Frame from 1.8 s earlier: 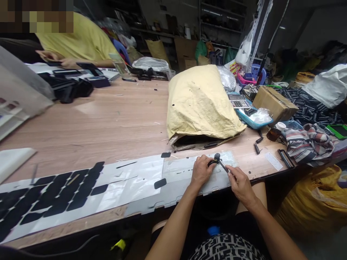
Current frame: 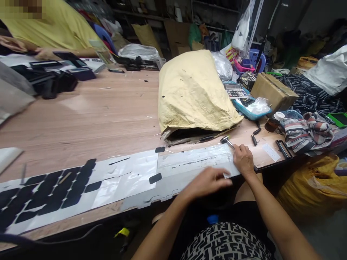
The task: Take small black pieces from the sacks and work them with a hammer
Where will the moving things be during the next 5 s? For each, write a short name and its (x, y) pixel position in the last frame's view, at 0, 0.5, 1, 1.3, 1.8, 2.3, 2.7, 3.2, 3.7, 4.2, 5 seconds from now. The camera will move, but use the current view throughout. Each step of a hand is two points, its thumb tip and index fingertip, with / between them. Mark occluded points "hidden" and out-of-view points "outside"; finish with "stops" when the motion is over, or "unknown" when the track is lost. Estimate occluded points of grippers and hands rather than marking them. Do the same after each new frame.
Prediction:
small metal hammer with black handle: (239, 153) (238, 154) (234, 157) (227, 163) (226, 160) (236, 150) stops
small black piece: (206, 139) (208, 141) (210, 151) (208, 151) (208, 150) (209, 150) hidden hidden hidden hidden hidden
small black piece: hidden hidden hidden hidden hidden hidden hidden hidden hidden (199, 140) (210, 148)
left hand: (227, 179)/(228, 174) (207, 144)/(208, 143) (208, 152)/(210, 150) (208, 151)/(211, 150) (208, 151)/(210, 149) (208, 155)/(211, 153) (220, 201)/(222, 197) (147, 95)/(110, 69) (182, 134)/(182, 133) (201, 143)/(201, 141) (209, 150)/(210, 147)
right hand: (236, 151)/(234, 146) (236, 151)/(234, 146) (233, 155)/(229, 149) (226, 161)/(222, 156) (226, 157)/(221, 153) (233, 146)/(231, 142) (233, 147)/(231, 142) (232, 147)/(230, 143) (233, 147)/(230, 143) (233, 146)/(231, 142) (233, 149)/(230, 144)

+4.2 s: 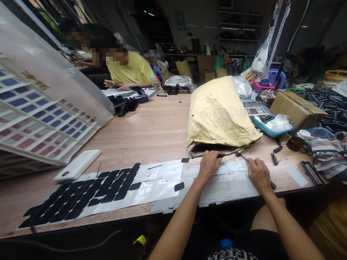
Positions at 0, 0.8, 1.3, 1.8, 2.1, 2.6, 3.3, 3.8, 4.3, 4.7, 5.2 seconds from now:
small metal hammer with black handle: (254, 168) (254, 171) (245, 179) (249, 172) (257, 171) stops
small black piece: (218, 155) (228, 165) (226, 164) (228, 163) (229, 162) (230, 164) (229, 160) (230, 174) hidden hidden hidden
left hand: (220, 158)/(220, 156) (227, 166)/(228, 163) (228, 166)/(229, 164) (227, 165)/(229, 164) (227, 162)/(229, 163) (227, 164)/(230, 163) (226, 161)/(229, 163) (224, 158)/(227, 156) (225, 160)/(226, 157) (223, 159)/(224, 156) (204, 154)/(203, 152)
right hand: (251, 165)/(249, 160) (251, 168)/(248, 162) (245, 176)/(240, 169) (247, 170)/(244, 164) (254, 167)/(251, 162) (233, 166)/(231, 162) (233, 162)/(231, 157) (232, 176)/(231, 172) (234, 220)/(236, 221) (249, 180)/(246, 174) (253, 171)/(255, 170)

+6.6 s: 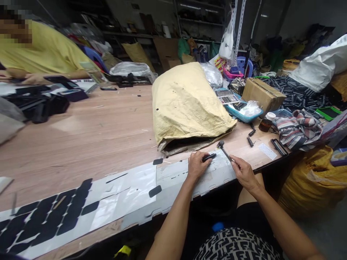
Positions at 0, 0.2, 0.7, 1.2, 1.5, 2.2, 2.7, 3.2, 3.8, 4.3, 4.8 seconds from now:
small metal hammer with black handle: (234, 163) (231, 164) (224, 167) (234, 155) (233, 154) (233, 155) (233, 154) (234, 154) (235, 154) (235, 162) (231, 169)
small black piece: (209, 157) (209, 156) (206, 157) (208, 157) (229, 185) hidden hidden hidden hidden hidden hidden
left hand: (210, 158)/(209, 156) (210, 158)/(210, 154) (210, 157)/(211, 155) (209, 157)/(209, 155) (226, 186)/(229, 185) (226, 211)/(226, 203) (205, 137)/(203, 138) unknown
right hand: (232, 162)/(228, 156) (231, 164)/(226, 157) (225, 167)/(220, 160) (232, 153)/(230, 150) (231, 154)/(231, 151) (231, 154)/(231, 152) (231, 153)/(231, 152) (231, 153)/(231, 152) (231, 153)/(231, 152) (234, 161)/(230, 155) (232, 169)/(227, 163)

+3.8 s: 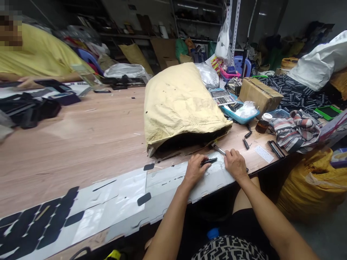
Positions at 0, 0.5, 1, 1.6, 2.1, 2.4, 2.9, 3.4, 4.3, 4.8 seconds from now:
small metal hammer with black handle: (230, 157) (229, 167) (225, 174) (232, 157) (232, 156) (232, 157) (231, 157) (232, 157) (227, 170) (221, 174)
small black piece: (210, 161) (209, 161) (207, 161) (209, 159) (208, 157) (230, 210) hidden hidden hidden hidden
left hand: (209, 164)/(208, 161) (208, 163)/(208, 161) (207, 163)/(209, 160) (209, 162)/(208, 159) (204, 161)/(206, 168) (224, 211)/(226, 212) (221, 196)/(227, 187) (200, 147)/(202, 144) (207, 162)/(207, 158) (207, 161)/(207, 159)
right hand: (226, 156)/(226, 155) (228, 165)/(224, 159) (225, 174)/(221, 167) (229, 157)/(227, 153) (229, 155)/(228, 153) (228, 156)/(228, 153) (229, 156)/(228, 154) (229, 156)/(228, 155) (227, 170)/(223, 165) (221, 172)/(217, 168)

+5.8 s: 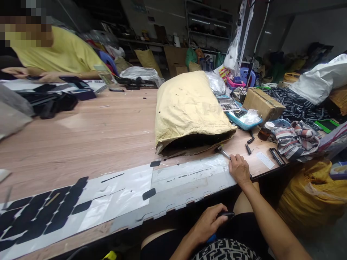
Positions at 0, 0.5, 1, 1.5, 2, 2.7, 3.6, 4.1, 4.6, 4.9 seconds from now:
small metal hammer with black handle: (234, 162) (234, 162) (234, 162) (234, 162) (228, 173) (233, 168) (234, 159) stops
left hand: (225, 214)/(226, 214) (217, 176)/(218, 174) (200, 145)/(197, 144) (210, 165)/(210, 160) (209, 164)/(210, 160) (210, 165)/(210, 162) (216, 210)/(218, 207) (218, 170)/(219, 172) unknown
right hand: (232, 161)/(231, 158) (231, 161)/(230, 159) (231, 161)/(230, 159) (232, 161)/(230, 158) (229, 174)/(225, 169) (229, 166)/(226, 162) (231, 158)/(231, 157) stops

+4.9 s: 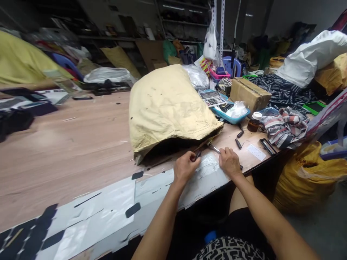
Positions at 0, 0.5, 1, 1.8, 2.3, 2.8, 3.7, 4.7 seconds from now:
small metal hammer with black handle: (224, 155) (226, 157) (219, 174) (227, 158) (226, 157) (226, 157) (226, 158) (221, 172)
small black piece: (196, 156) (201, 163) (200, 163) (202, 163) (215, 183) hidden hidden hidden
left hand: (199, 157)/(196, 157) (200, 165)/(201, 162) (200, 164)/(202, 161) (202, 165)/(201, 162) (209, 187)/(214, 186) (215, 212)/(217, 205) (170, 154)/(168, 159) (199, 165)/(200, 161)
right hand: (221, 155)/(221, 154) (222, 156)/(220, 153) (220, 174)/(215, 169) (223, 156)/(222, 154) (223, 157)/(223, 155) (223, 156)/(223, 154) (223, 158)/(223, 156) (220, 172)/(216, 167)

